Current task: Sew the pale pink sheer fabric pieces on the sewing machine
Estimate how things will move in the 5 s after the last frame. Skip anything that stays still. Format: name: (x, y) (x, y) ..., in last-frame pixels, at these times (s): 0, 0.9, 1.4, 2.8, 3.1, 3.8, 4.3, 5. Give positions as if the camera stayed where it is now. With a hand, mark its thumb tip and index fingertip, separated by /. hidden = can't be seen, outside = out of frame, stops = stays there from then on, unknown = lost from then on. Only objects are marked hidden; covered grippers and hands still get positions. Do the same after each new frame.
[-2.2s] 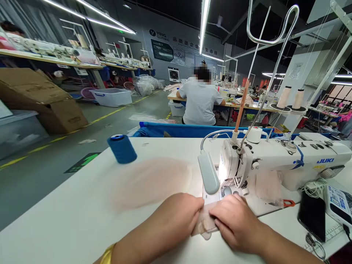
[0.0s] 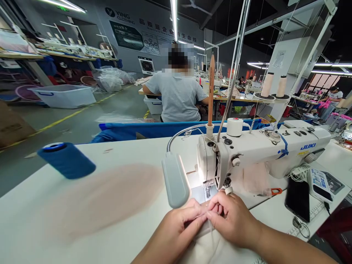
pale pink sheer fabric piece: (208, 229) (208, 232) (208, 232) (210, 216) (210, 216) (206, 212) (206, 204) (210, 212)
left hand: (209, 214)/(208, 233) (208, 218)/(202, 224) (209, 215)/(204, 219) unknown
right hand: (208, 217)/(209, 214) (209, 216)/(211, 219) (211, 214)/(212, 219) (220, 201)/(214, 207) (219, 200)/(214, 203) (214, 210)/(213, 217) (216, 199)/(213, 204) (220, 214)/(222, 222)

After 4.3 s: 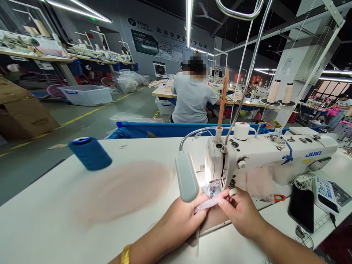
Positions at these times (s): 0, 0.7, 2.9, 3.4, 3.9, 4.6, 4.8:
pale pink sheer fabric piece: (209, 204) (213, 213) (212, 208) (212, 205) (214, 210) (215, 212) (216, 212)
left hand: (204, 206)/(201, 217) (204, 220)/(205, 236) unknown
right hand: (219, 200)/(216, 205) (223, 215)/(224, 224) (224, 211)/(223, 220) (224, 206)/(216, 208) (231, 200)/(223, 201) (224, 215)/(216, 221) (230, 211)/(226, 217)

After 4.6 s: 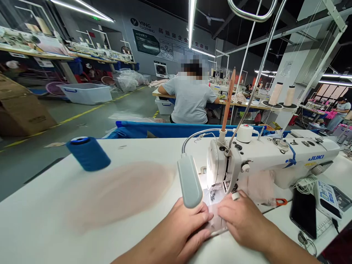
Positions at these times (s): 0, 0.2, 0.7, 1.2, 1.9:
pale pink sheer fabric piece: (216, 216) (217, 216) (218, 213) (217, 214) (215, 204)
left hand: (208, 227)/(208, 235) (207, 228)/(209, 238) (208, 228)/(211, 235) (206, 222)/(212, 226) (209, 209)/(209, 212)
right hand: (225, 220)/(217, 225) (231, 215)/(228, 221) (231, 214)/(223, 218) (226, 214)/(217, 217) (220, 206)/(218, 216)

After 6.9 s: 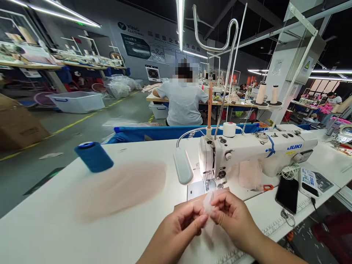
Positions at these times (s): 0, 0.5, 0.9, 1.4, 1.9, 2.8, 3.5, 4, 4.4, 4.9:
pale pink sheer fabric piece: (209, 211) (212, 212) (215, 217) (212, 214) (208, 238) (206, 218) (206, 221) (206, 221) (210, 222) (211, 211)
left hand: (209, 213)/(202, 227) (216, 229)/(213, 234) (213, 231)/(210, 234) (212, 229)/(203, 240) (197, 259)/(194, 253) (206, 202)/(200, 216) (206, 204)/(204, 208) (205, 205)/(198, 216) (202, 202)/(205, 211) (200, 204)/(207, 205)
right hand: (208, 212)/(210, 209) (210, 207)/(215, 214) (217, 196)/(219, 208) (224, 191)/(223, 205) (203, 223)/(214, 217) (206, 205)/(209, 204) (207, 206)/(210, 208) (209, 206)/(212, 208) (213, 200)/(210, 201) (217, 199)/(210, 204)

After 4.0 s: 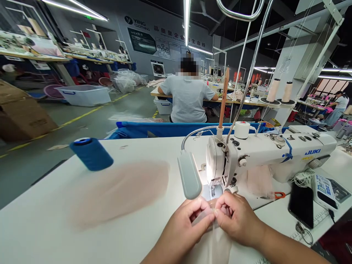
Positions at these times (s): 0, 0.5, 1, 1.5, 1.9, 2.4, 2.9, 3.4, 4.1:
pale pink sheer fabric piece: (213, 231) (217, 230) (218, 218) (217, 213) (217, 212) (213, 200) (210, 201) (213, 220) (212, 210)
left hand: (212, 212)/(204, 224) (209, 208)/(212, 219) (207, 210)/(214, 211) (207, 208)/(215, 205) (210, 256)/(214, 217) unknown
right hand: (216, 213)/(219, 216) (219, 204)/(216, 206) (223, 204)/(216, 209) (223, 199)/(217, 202) (215, 232)/(217, 214) (224, 198)/(221, 204) (223, 195)/(221, 205) (220, 220)/(230, 225) (218, 212)/(218, 211)

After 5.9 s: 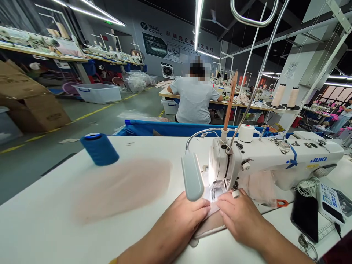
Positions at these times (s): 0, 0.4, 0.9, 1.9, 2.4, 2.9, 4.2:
left hand: (203, 209)/(212, 219) (205, 202)/(210, 212) (209, 213)/(207, 202) (206, 224)/(210, 232) (205, 216)/(212, 222) (203, 218)/(209, 225) (205, 219)/(211, 233)
right hand: (225, 211)/(222, 217) (225, 204)/(219, 204) (227, 209)/(215, 208) (227, 214)/(223, 221) (228, 213)/(218, 217) (219, 221)/(216, 220) (215, 229)/(222, 234)

